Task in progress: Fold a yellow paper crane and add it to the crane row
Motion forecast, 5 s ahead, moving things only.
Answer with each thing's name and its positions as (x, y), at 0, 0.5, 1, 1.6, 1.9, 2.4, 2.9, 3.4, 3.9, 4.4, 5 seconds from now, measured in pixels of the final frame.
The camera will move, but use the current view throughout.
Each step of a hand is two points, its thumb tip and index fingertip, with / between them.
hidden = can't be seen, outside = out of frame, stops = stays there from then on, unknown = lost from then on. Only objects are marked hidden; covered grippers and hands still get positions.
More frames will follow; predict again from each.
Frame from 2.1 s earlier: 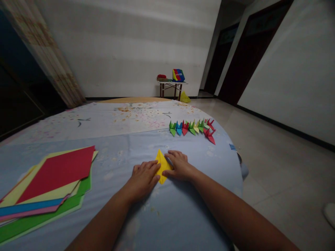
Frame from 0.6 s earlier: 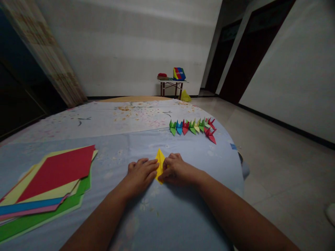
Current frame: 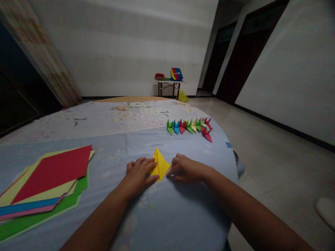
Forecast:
folded yellow origami paper: (160, 165) (160, 165) (157, 165) (154, 158) (156, 153) (150, 153) (151, 157) (151, 157) (152, 159) (152, 159) (153, 162)
left hand: (157, 176)/(159, 164) (158, 176)/(159, 164) (150, 162)/(151, 154) (151, 154)/(148, 146) (148, 154)/(147, 150) (152, 152)/(150, 148) (151, 154)/(151, 150) (151, 155)/(152, 150) (150, 155)/(148, 148) (151, 155)/(152, 151) (149, 163)/(151, 156)
right hand: (175, 179)/(168, 179) (163, 155)/(163, 154) (160, 156)/(160, 155) (159, 148)/(159, 152) (158, 149)/(160, 152) (158, 151)/(153, 148) (156, 155)/(155, 153) (156, 155)/(156, 151) (158, 155)/(158, 149) (159, 154)/(157, 149) (162, 166)/(158, 165)

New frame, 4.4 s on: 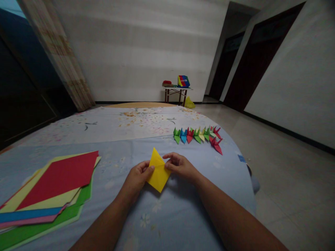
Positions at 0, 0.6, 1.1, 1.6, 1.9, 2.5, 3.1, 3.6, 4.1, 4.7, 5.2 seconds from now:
left hand: (157, 166)/(158, 162) (155, 174)/(157, 166) (158, 180)/(161, 174) (160, 186)/(162, 175) (160, 190)/(162, 175) (160, 192)/(167, 186) (161, 191)/(166, 186) (164, 186)/(164, 184) stops
right hand: (165, 166)/(164, 159) (168, 179)/(163, 177) (168, 176)/(165, 171) (166, 173)/(165, 172) stops

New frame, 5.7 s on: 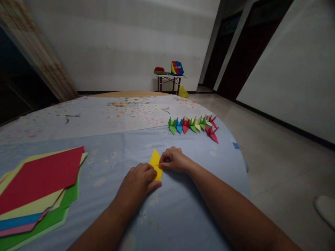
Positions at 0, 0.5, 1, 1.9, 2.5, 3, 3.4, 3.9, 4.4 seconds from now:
left hand: (160, 183)/(157, 179) (160, 184)/(159, 182) (160, 183)/(160, 180) (161, 183)/(160, 179) (159, 183)/(162, 177) (157, 193)/(159, 196) (150, 173)/(153, 165) (146, 181)/(151, 170) (148, 188)/(150, 176)
right hand: (160, 167)/(160, 165) (160, 166)/(161, 164) (160, 166)/(161, 164) (159, 166)/(162, 162) (160, 166)/(164, 159) (160, 166)/(164, 159) (160, 166)/(162, 162) (157, 163)/(159, 160) (155, 169)/(154, 163)

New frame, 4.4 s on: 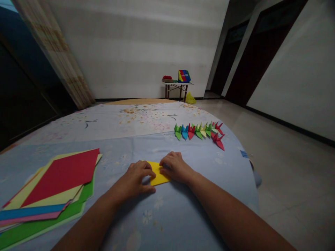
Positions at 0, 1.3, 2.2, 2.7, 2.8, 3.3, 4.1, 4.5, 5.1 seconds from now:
folded yellow origami paper: (158, 173) (156, 169) (156, 168) (157, 167) (156, 167) (158, 166) (160, 166) stops
left hand: (154, 190)/(156, 179) (155, 173)/(153, 177) (155, 172)/(153, 176) (156, 174)/(155, 174) (158, 179)/(157, 178) (164, 189)/(160, 176) (163, 187)/(161, 173) (160, 194)/(164, 177) (160, 195)/(166, 178)
right hand: (161, 172)/(160, 167) (160, 179)/(160, 174) (161, 180)/(157, 175) (160, 179)/(158, 177) (160, 179)/(158, 177) (166, 175)/(160, 176) (166, 171)/(163, 171) stops

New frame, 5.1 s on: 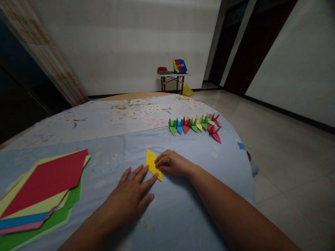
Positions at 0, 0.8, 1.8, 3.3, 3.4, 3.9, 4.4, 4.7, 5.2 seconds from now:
left hand: (152, 196)/(158, 177) (146, 198)/(156, 180) (148, 196)/(161, 181) (144, 197)/(161, 185) (144, 195)/(161, 184) (142, 198)/(161, 184) stops
right hand: (158, 169)/(156, 169) (159, 172)/(156, 172) (158, 173)/(155, 172) (159, 168)/(156, 165) (160, 169)/(158, 166) (159, 169)/(157, 165) (159, 170)/(156, 166) (157, 170)/(154, 169) (152, 170)/(156, 167)

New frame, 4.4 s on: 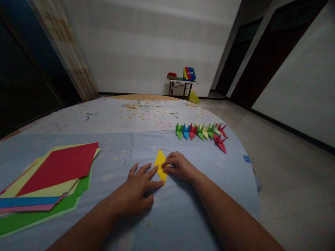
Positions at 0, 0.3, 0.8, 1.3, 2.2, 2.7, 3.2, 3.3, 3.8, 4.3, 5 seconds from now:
left hand: (146, 197)/(165, 186) (145, 198)/(164, 185) (146, 197)/(164, 185) (145, 198)/(164, 184) (145, 197)/(164, 183) (152, 169)/(155, 162) (155, 170)/(156, 165) (156, 170)/(156, 166) (159, 164)/(157, 163) stops
right hand: (164, 171)/(162, 167) (162, 171)/(160, 169) (157, 170)/(161, 168) (156, 176)/(161, 167) (161, 171)/(163, 163) (165, 165)/(166, 160) (164, 168)/(164, 163) (163, 168)/(163, 164) (162, 163)/(164, 161) (162, 163)/(163, 162) (160, 165)/(160, 162)

